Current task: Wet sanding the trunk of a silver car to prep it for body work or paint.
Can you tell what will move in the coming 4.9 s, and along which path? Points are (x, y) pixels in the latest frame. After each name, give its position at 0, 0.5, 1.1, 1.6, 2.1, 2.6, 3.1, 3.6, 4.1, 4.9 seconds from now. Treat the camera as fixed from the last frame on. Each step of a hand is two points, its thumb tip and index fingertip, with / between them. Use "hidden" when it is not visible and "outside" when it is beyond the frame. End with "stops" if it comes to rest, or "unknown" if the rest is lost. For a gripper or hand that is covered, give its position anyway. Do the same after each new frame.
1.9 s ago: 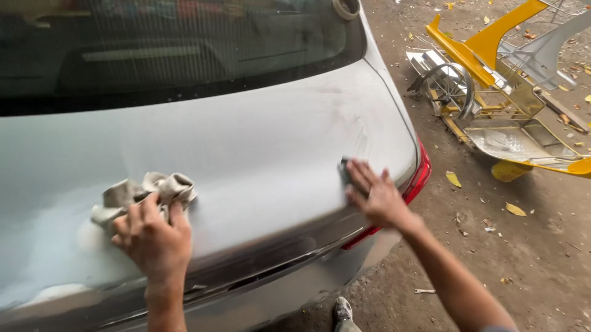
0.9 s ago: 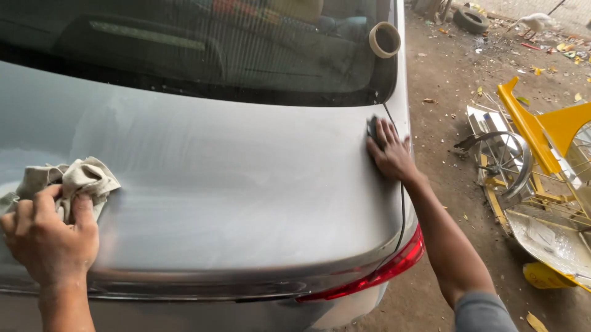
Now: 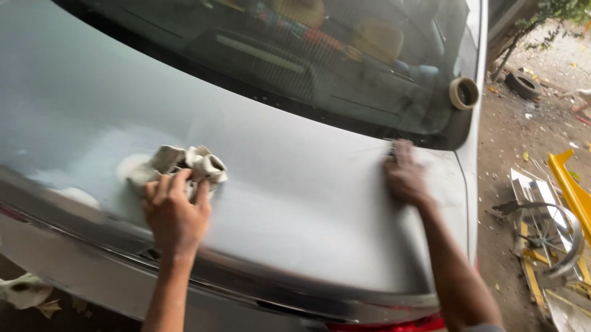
crumpled off-white rag: (180, 170) (83, 132) (80, 130) (87, 131) (119, 135) (179, 161) (245, 191) (420, 231) (328, 196) (467, 222)
dark green folded sandpaper: (395, 154) (357, 150) (212, 118) (239, 205) (404, 282) (419, 262) (358, 232) (492, 241) (462, 225) outside
left hand: (206, 183)/(188, 175) (102, 132)/(83, 131) (102, 131)/(82, 129) (110, 134)/(92, 132) (132, 152)/(121, 148) (197, 161)/(181, 148) (271, 213)/(261, 186) (451, 280)/(454, 259) (340, 214)/(340, 182) (495, 261)/(491, 230)
right hand: (393, 165)/(401, 145) (345, 159)/(352, 140) (206, 135)/(211, 109) (228, 226)/(244, 189) (403, 292)/(394, 277) (395, 273)/(457, 239) (382, 254)/(381, 236) (517, 258)/(512, 249) (474, 242)/(479, 239) outside

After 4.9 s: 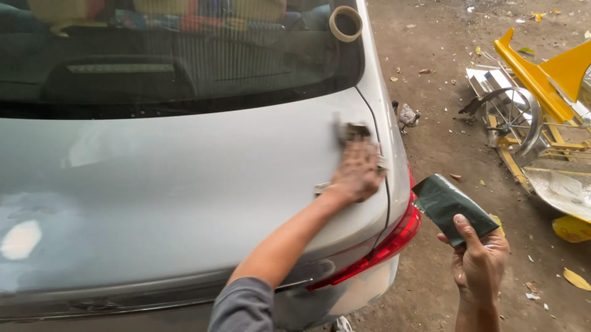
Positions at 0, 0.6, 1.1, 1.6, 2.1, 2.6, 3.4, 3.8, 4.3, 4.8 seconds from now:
crumpled off-white rag: (354, 148) (292, 262) (100, 157) (363, 105) (394, 223) outside outside outside outside outside
dark green folded sandpaper: (452, 209) (425, 189) (441, 200) (501, 215) (485, 207) outside outside outside outside hidden
left hand: (387, 170)/(377, 143) (303, 268)/(313, 253) (131, 149)/(109, 131) (388, 111)/(374, 93) (420, 229)/(409, 235) outside outside outside outside outside
right hand: (461, 218)/(467, 215) (438, 198)/(438, 193) (452, 215)/(454, 210) (513, 225)/(513, 220) (498, 216)/(497, 211) outside outside outside outside outside

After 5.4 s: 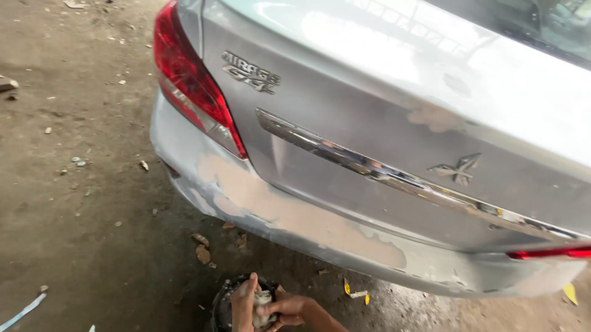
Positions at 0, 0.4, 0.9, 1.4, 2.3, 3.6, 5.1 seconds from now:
crumpled off-white rag: (263, 306) (264, 288) (259, 277) (291, 269) outside outside (492, 16)
dark green folded sandpaper: hidden hidden hidden hidden outside outside (577, 161)
left hand: (250, 274)/(255, 285) (274, 279)/(263, 278) (261, 275)/(256, 274) (295, 255)/(280, 257) outside outside (481, 143)/(452, 117)
right hand: (261, 299)/(260, 296) (263, 315)/(260, 307) (255, 302)/(264, 297) (288, 289)/(300, 274) outside outside (569, 152)/(567, 158)

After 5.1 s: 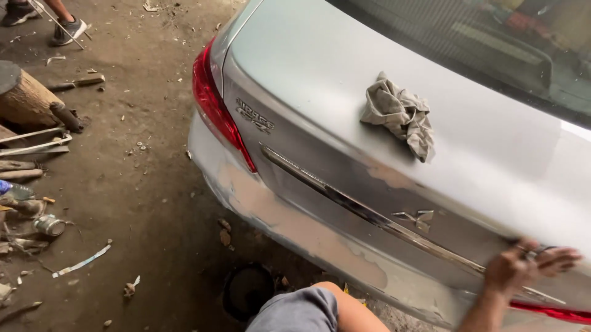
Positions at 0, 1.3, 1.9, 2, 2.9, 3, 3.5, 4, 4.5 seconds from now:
crumpled off-white rag: (399, 114) (415, 128) (413, 128) (411, 128) (379, 105) (379, 106) (372, 108) (369, 115) (390, 119)
dark green folded sandpaper: (537, 251) (491, 248) outside outside outside outside outside outside outside
left hand: (355, 234)/(352, 197) (426, 155)/(428, 139) (423, 153)/(424, 134) (420, 153)/(421, 133) (387, 127)/(381, 119) (385, 129)/(379, 121) (385, 124)/(377, 117) (382, 130)/(374, 122) (407, 137)/(398, 128)
right hand: (527, 240)/(533, 244) (469, 229)/(508, 235) outside outside outside outside outside outside outside

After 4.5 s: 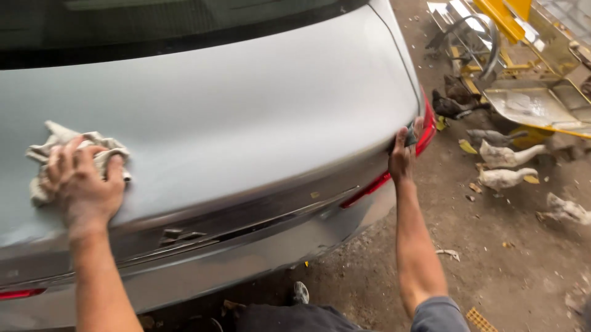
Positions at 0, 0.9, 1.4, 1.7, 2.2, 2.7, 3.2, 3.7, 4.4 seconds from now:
crumpled off-white rag: (78, 161) outside outside outside outside outside outside (155, 157) (248, 124)
dark green folded sandpaper: (410, 136) (305, 180) (221, 196) (236, 187) (280, 179) (308, 178) (285, 196) (342, 188) (353, 185)
left hand: (112, 163)/(97, 162) (30, 176)/(16, 173) (18, 183)/(2, 181) (11, 182)/outside (10, 178)/outside (8, 179)/outside (15, 182)/(4, 183) (193, 155)/(181, 147) (277, 135)/(266, 121)
right hand: (390, 141)/(411, 125) (285, 183)/(309, 161) (208, 199)/(224, 177) (215, 198)/(229, 167) (263, 186)/(277, 161) (297, 174)/(328, 166) (288, 194)/(303, 183) (335, 185)/(359, 184) (345, 186)/(369, 179)

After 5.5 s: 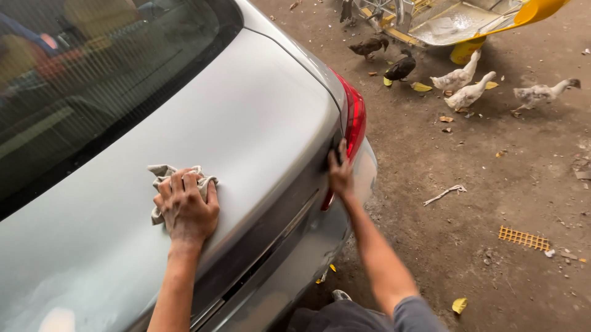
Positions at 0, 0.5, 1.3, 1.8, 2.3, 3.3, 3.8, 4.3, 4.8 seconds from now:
crumpled off-white rag: (181, 190) (185, 199) (185, 199) (185, 199) (185, 199) (201, 179) (203, 176) (205, 169) (200, 178)
dark green folded sandpaper: (337, 155) (355, 219) (342, 217) (340, 223) (342, 238) (320, 169) (350, 127) (350, 138) (339, 142)
left hand: (212, 185)/(198, 179) (330, 208)/(312, 190) (315, 205)/(319, 206) (320, 213)/(319, 208) (328, 231)/(319, 235) (232, 163)/(201, 149) (232, 169)/(202, 156) (229, 167)/(200, 155) (225, 173)/(196, 160)
right hand: (332, 152)/(344, 142) (365, 215)/(361, 184) (354, 217)/(351, 225) (352, 225)/(349, 216) (356, 229)/(360, 234) (313, 173)/(332, 152) (347, 118)/(350, 109) (347, 134)/(357, 121) (333, 147)/(345, 128)

